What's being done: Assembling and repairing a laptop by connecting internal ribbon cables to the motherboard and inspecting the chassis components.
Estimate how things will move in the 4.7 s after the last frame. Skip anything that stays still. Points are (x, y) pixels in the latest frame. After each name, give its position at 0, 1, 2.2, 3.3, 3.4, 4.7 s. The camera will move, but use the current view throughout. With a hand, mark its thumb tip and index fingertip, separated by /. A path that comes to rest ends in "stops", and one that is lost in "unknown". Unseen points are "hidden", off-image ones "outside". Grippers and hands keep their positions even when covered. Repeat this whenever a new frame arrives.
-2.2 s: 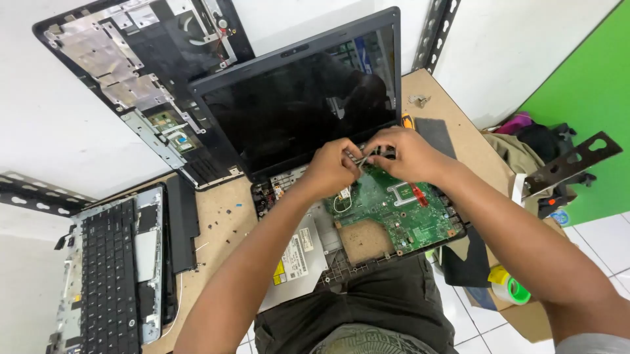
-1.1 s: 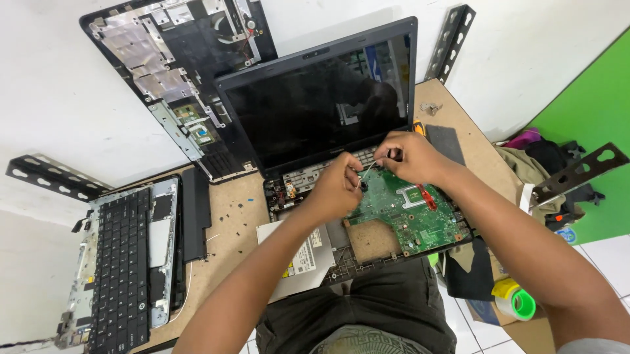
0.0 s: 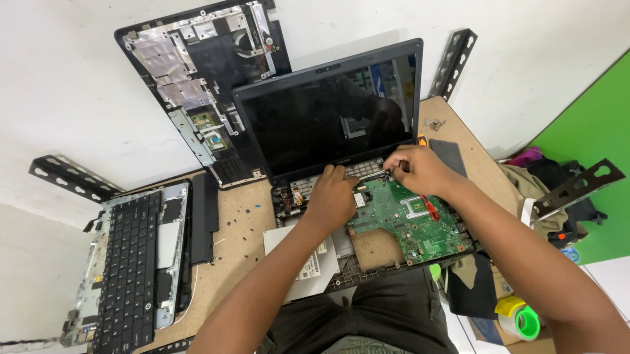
thin white and black antenna wires: (372, 176) (374, 175) (375, 175) (386, 187) stops
left hand: (347, 192)/(356, 185) (344, 195)/(360, 181) (348, 192)/(357, 184) (371, 203)/(375, 202) (374, 202)/(378, 201) (385, 205)/(383, 206)
right hand: (395, 168)/(386, 169) (400, 169)/(392, 169) (397, 172)/(394, 172) (409, 166)/(400, 162) (414, 158)/(406, 155) (392, 176)/(395, 172)

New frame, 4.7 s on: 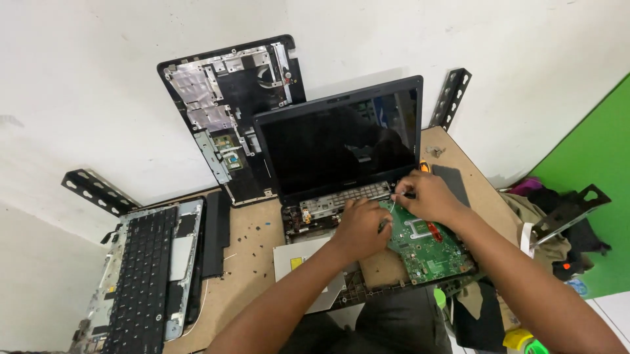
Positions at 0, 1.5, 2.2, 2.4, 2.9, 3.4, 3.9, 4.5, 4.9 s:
left hand: (389, 224)/(387, 225) (403, 234)/(400, 226) (404, 234)/(400, 226) (404, 234)/(401, 226) (404, 235)/(399, 228) (400, 236)/(402, 225) (382, 206)/(385, 206) (366, 225)/(366, 222) (354, 222)/(355, 226)
right hand: (396, 197)/(398, 194) (400, 200)/(400, 196) (399, 202)/(396, 196) (397, 202)/(396, 197) (395, 203)/(397, 199) (405, 191)/(402, 189) (408, 191)/(403, 186) (399, 198)/(396, 194) (398, 200)/(397, 196)

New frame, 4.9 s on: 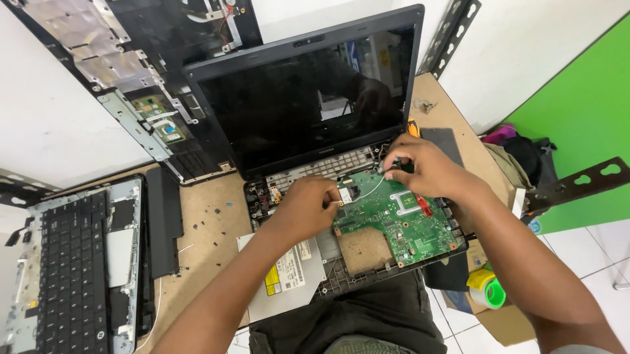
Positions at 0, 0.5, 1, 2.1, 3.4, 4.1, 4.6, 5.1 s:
thin white and black antenna wires: (370, 192) (368, 186) (351, 207) (347, 182) (352, 166) (357, 168) stops
left hand: (334, 203)/(335, 207) (336, 206)/(334, 209) (321, 199)/(328, 192) (336, 202)/(341, 199) (323, 184)/(328, 179) (325, 181)/(336, 175) (326, 185)/(340, 173) (332, 180)/(339, 175)
right hand: (386, 173)/(384, 169) (379, 180)/(367, 162) (365, 198)/(356, 195) (365, 182)/(358, 181) (379, 160)/(373, 158) (383, 161)/(375, 160) stops

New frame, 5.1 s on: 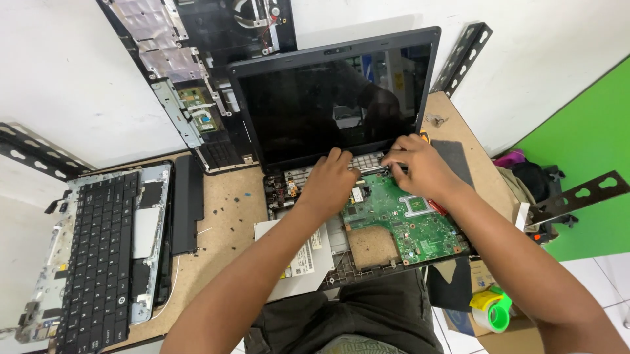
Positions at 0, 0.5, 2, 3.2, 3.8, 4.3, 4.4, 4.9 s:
left hand: (345, 180)/(352, 176) (344, 177)/(350, 174) (343, 185)/(360, 171) (347, 182)/(361, 170) (347, 185)/(366, 167) (359, 177)/(368, 171) stops

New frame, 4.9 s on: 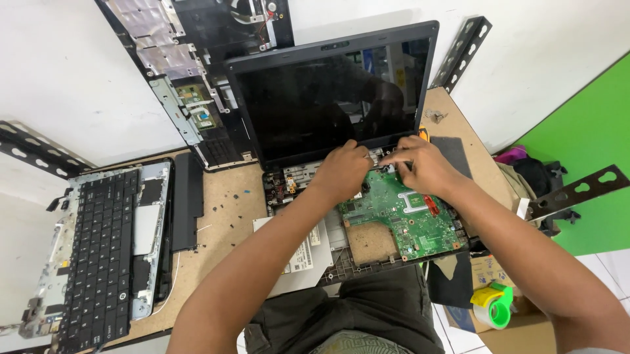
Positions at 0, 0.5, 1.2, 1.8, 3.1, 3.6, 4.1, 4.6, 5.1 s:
thin white and black antenna wires: (376, 166) (374, 166) (374, 167) (372, 167) (372, 168) (366, 168) (363, 169) (359, 170) (353, 168)
left hand: (357, 173)/(363, 167) (358, 173)/(361, 169) (356, 175)/(360, 170) (354, 179)/(359, 172) (357, 177)/(363, 165) (352, 171)/(350, 176) (349, 171)/(349, 177) (346, 170)/(342, 180) (340, 173)/(340, 178)
right hand: (399, 163)/(383, 164) (397, 163)/(381, 163) (399, 163)/(381, 162) (387, 164)/(381, 165) (403, 170)/(384, 165) (389, 171)/(374, 167) (386, 171)/(370, 168) (378, 172)/(367, 169) (371, 173)/(365, 170)

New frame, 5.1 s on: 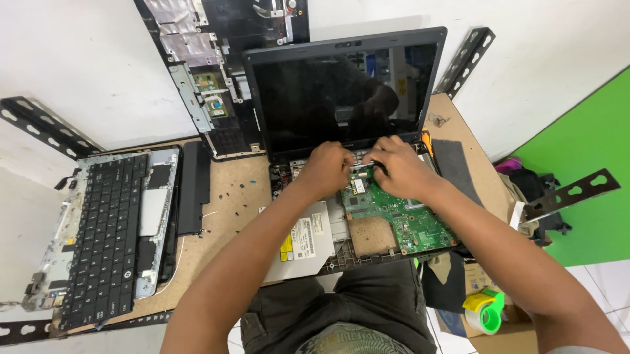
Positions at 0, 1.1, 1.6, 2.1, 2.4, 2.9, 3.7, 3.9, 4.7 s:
left hand: (346, 169)/(346, 174) (343, 169)/(346, 174) (342, 166)/(344, 173) (340, 164)/(334, 171) stops
right hand: (376, 171)/(369, 167) (374, 167)/(365, 166) (370, 158)/(360, 162) (369, 156)/(360, 161) (368, 156)/(361, 162) (364, 158)/(360, 162) stops

